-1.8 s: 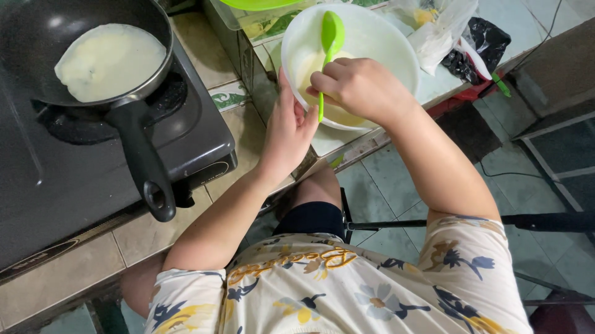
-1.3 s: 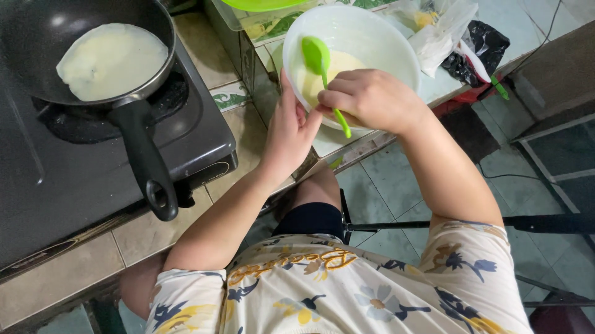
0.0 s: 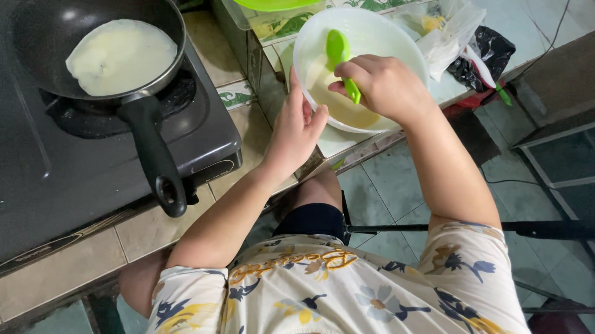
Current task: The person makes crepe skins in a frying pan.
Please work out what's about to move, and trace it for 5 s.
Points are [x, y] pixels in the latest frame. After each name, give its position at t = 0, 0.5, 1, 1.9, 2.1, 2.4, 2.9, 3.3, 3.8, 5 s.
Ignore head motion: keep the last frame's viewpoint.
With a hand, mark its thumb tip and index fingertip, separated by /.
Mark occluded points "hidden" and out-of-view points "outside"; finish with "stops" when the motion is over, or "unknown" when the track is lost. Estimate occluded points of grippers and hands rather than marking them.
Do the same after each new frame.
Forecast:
green plastic spoon: [344, 67] [347, 95] [378, 66] [340, 75] [338, 80] [334, 86] [337, 113] [379, 83] [363, 67] [341, 103]
left hand: [325, 109]/[293, 65] [322, 107]/[295, 61] [316, 102]/[292, 57] [320, 104]/[294, 58] [321, 103]/[294, 59] [318, 104]/[293, 59] stops
right hand: [332, 90]/[343, 75] [348, 119]/[353, 104] [362, 93]/[379, 81] [333, 106]/[339, 90] [332, 111]/[337, 95] [332, 117]/[334, 100] [347, 137]/[344, 130] [377, 100]/[379, 93] [354, 89]/[361, 80] [346, 132]/[342, 117]

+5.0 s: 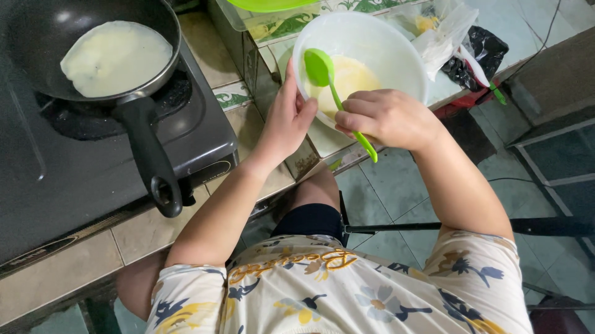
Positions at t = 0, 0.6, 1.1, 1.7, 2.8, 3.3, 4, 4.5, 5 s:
green plastic spoon: [338, 103] [369, 129] [391, 107] [421, 78] [373, 109] [381, 91] [350, 80] [335, 94] [336, 106]
white plastic mixing bowl: [360, 73] [358, 78] [359, 78] [360, 78] [358, 83] stops
left hand: [314, 102]/[291, 57] [303, 94]/[290, 53] [314, 102]/[284, 65] [325, 117]/[292, 75] [297, 84]/[291, 56] [316, 107]/[286, 68] [321, 113]/[291, 71] [320, 110]/[291, 70] [318, 107]/[289, 69]
right hand: [344, 132]/[339, 117] [377, 149]/[367, 133] [398, 122]/[391, 113] [425, 67]/[417, 73] [379, 118]/[375, 108] [377, 108]/[386, 94] [336, 106]/[351, 98] [332, 122]/[335, 111] [336, 133]/[337, 119]

